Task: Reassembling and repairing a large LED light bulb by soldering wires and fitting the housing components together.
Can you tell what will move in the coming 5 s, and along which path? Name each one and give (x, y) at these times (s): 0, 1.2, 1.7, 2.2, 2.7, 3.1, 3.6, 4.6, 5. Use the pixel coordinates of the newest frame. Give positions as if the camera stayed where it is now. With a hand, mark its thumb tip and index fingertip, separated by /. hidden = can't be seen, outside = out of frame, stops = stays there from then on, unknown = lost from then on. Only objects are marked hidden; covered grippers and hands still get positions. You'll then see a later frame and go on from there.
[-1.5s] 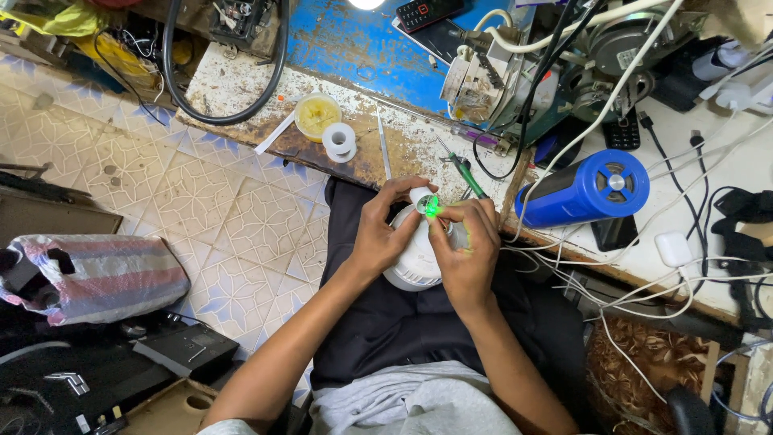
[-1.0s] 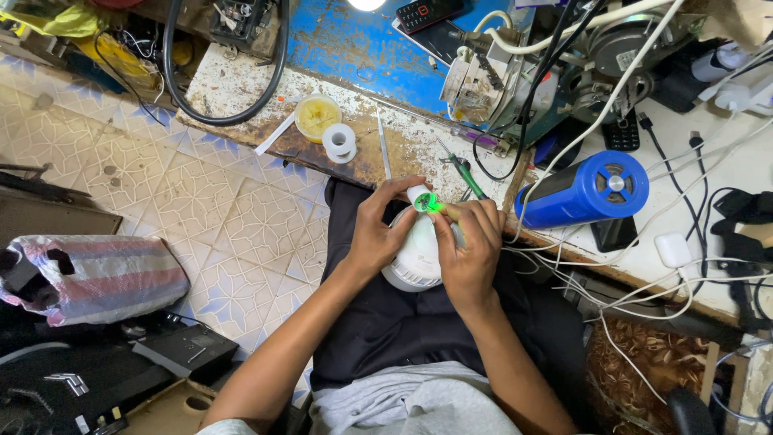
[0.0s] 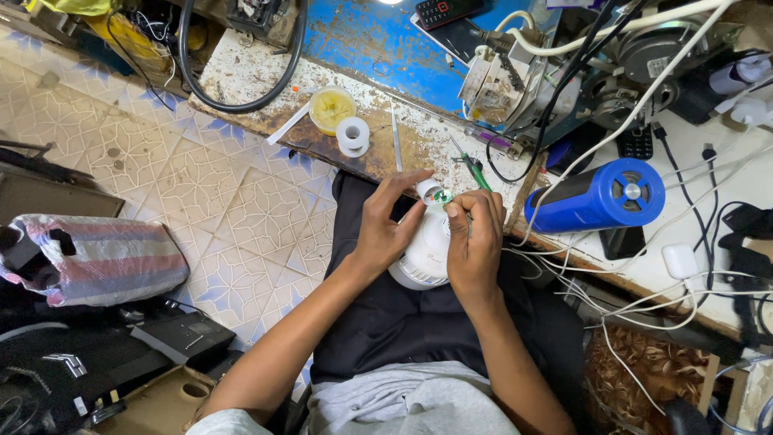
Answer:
large white LED bulb: (425, 251) (423, 252) (422, 252) (423, 255) (425, 276) (422, 274) stops
small round green circuit board: (442, 197) (431, 200) (435, 201) (442, 207) (438, 213) (441, 214) (431, 203) stops
left hand: (426, 199)/(430, 169) (423, 199)/(433, 169) (419, 194)/(427, 165) (421, 200)/(432, 172) (423, 210)/(440, 181) (418, 202)/(435, 174) stops
right hand: (457, 203)/(449, 211) (440, 196)/(441, 214) (434, 212)/(449, 205) (452, 215)/(449, 201) (442, 225)/(441, 208) (441, 219)/(449, 216) (438, 208)/(438, 208) (438, 199)/(438, 203) (433, 194)/(436, 193)

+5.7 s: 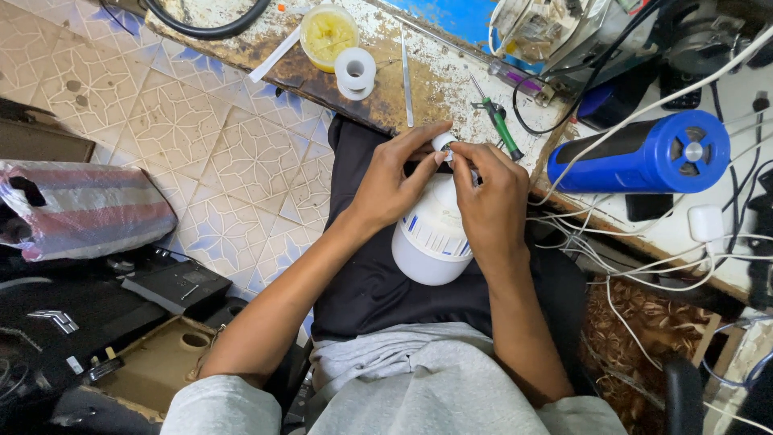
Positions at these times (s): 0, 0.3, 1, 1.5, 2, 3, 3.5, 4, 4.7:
left hand: (440, 151)/(452, 117) (436, 148)/(447, 114) (437, 149)/(442, 118) (429, 148)/(437, 121) (430, 148)/(439, 123) (427, 148)/(437, 122) (429, 149)/(440, 122) stops
right hand: (457, 153)/(450, 142) (458, 147)/(458, 136) (452, 152)/(453, 150) (447, 155)/(445, 154) (444, 157)/(445, 155) (442, 155)/(453, 161) stops

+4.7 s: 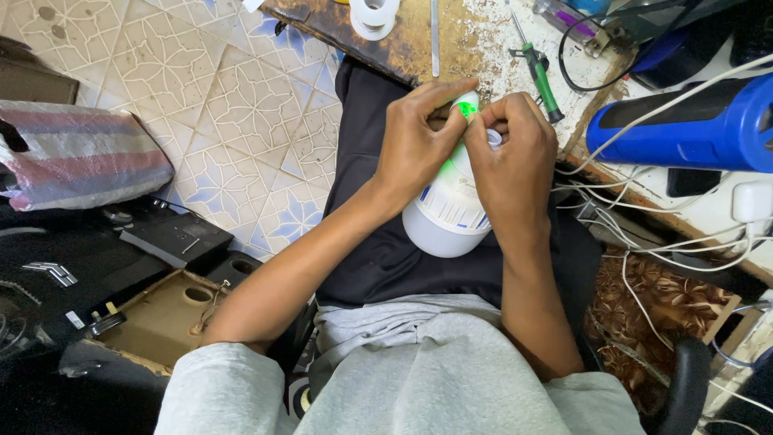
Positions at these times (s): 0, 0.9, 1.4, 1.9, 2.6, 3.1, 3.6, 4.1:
large white LED bulb: (449, 202) (462, 186) stops
small white bulb base cap: (466, 104) (457, 94) stops
purple-handled screwdriver: (560, 16) (560, 16) (552, 22) (583, 53) (575, 82) (567, 161) (569, 166) (570, 167)
left hand: (463, 107)/(477, 78) (450, 99)/(464, 69) (457, 95)/(464, 68) (449, 98)/(465, 70) (447, 97)/(438, 39) (446, 98)/(436, 38) (448, 101)/(448, 49) (449, 98)/(453, 52)
right hand: (478, 117)/(486, 130) (544, 64)/(561, 26) (561, 50)/(579, 12) (600, 78)/(613, 60) (603, 103)/(610, 88) (595, 188)/(610, 168) (596, 193)/(614, 176) (600, 196)/(618, 176)

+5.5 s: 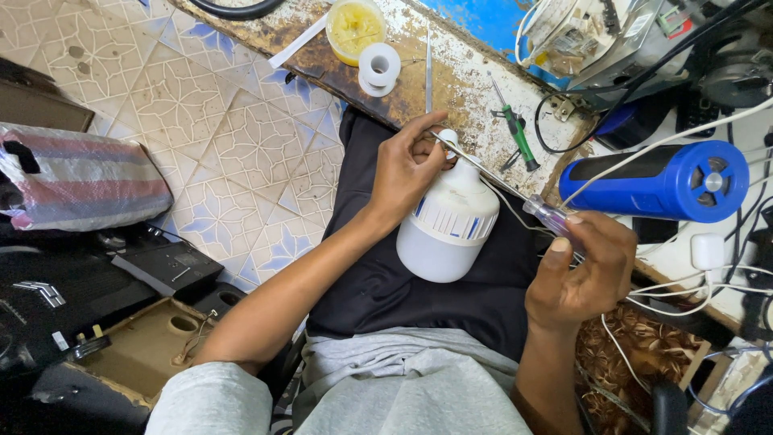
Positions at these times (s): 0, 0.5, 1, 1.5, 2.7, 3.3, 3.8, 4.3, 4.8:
purple-handled screwdriver: (541, 210) (542, 211) (573, 256) (543, 257) (492, 226) (437, 197) (458, 178) (467, 164) (483, 166)
left hand: (437, 146)/(447, 113) (437, 146)/(435, 97) (438, 147)/(439, 123) (440, 148)/(442, 136) stops
right hand: (568, 241)/(574, 224) (570, 239)/(579, 223) (596, 288)/(625, 273) (559, 281)/(577, 272) (506, 245)/(506, 239) (455, 231)/(444, 208) (491, 203)/(467, 162) (538, 199)/(484, 158) (547, 198)/(498, 174)

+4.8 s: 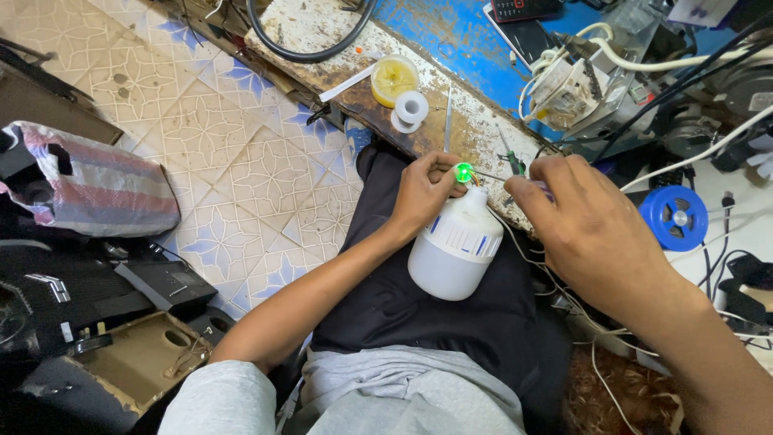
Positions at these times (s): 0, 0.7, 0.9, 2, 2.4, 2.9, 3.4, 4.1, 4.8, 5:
large white LED bulb: (457, 245) (458, 244) (457, 243) (460, 235) (458, 233) stops
purple-handled screwdriver: (507, 181) (526, 182) (522, 182) (532, 158) (539, 166) (539, 158) (544, 159) (539, 143) (534, 150) (537, 159)
right hand: (559, 210)/(521, 187) (510, 188)/(537, 189) (530, 200)/(513, 184) (519, 183)/(544, 149) (521, 180)/(589, 182) (517, 173)/(588, 176) (531, 162)/(601, 178) (565, 156)/(550, 132) (553, 169)/(532, 152) (531, 172)/(559, 161)

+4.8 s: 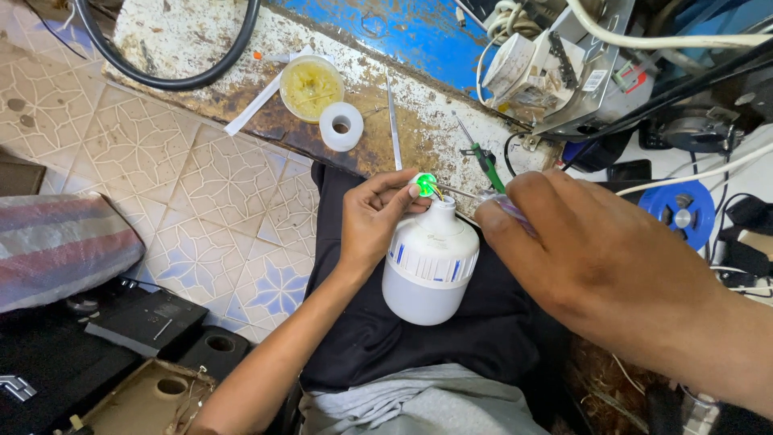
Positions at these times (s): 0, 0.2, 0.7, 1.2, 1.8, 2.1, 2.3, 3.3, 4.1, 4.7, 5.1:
purple-handled screwdriver: (495, 203) (501, 202) (510, 193) (508, 204) (517, 202) (515, 225) (520, 241) (480, 219) (533, 210) (479, 205) (480, 199)
right hand: (522, 226)/(492, 209) (496, 222)/(529, 203) (496, 202)/(525, 197) (486, 224)/(526, 206) (512, 224)/(536, 206) (512, 248)/(533, 221) (519, 267)/(537, 236) (520, 232)/(529, 239) (518, 227)/(529, 202) (542, 228)/(527, 234) (487, 201)/(495, 223)

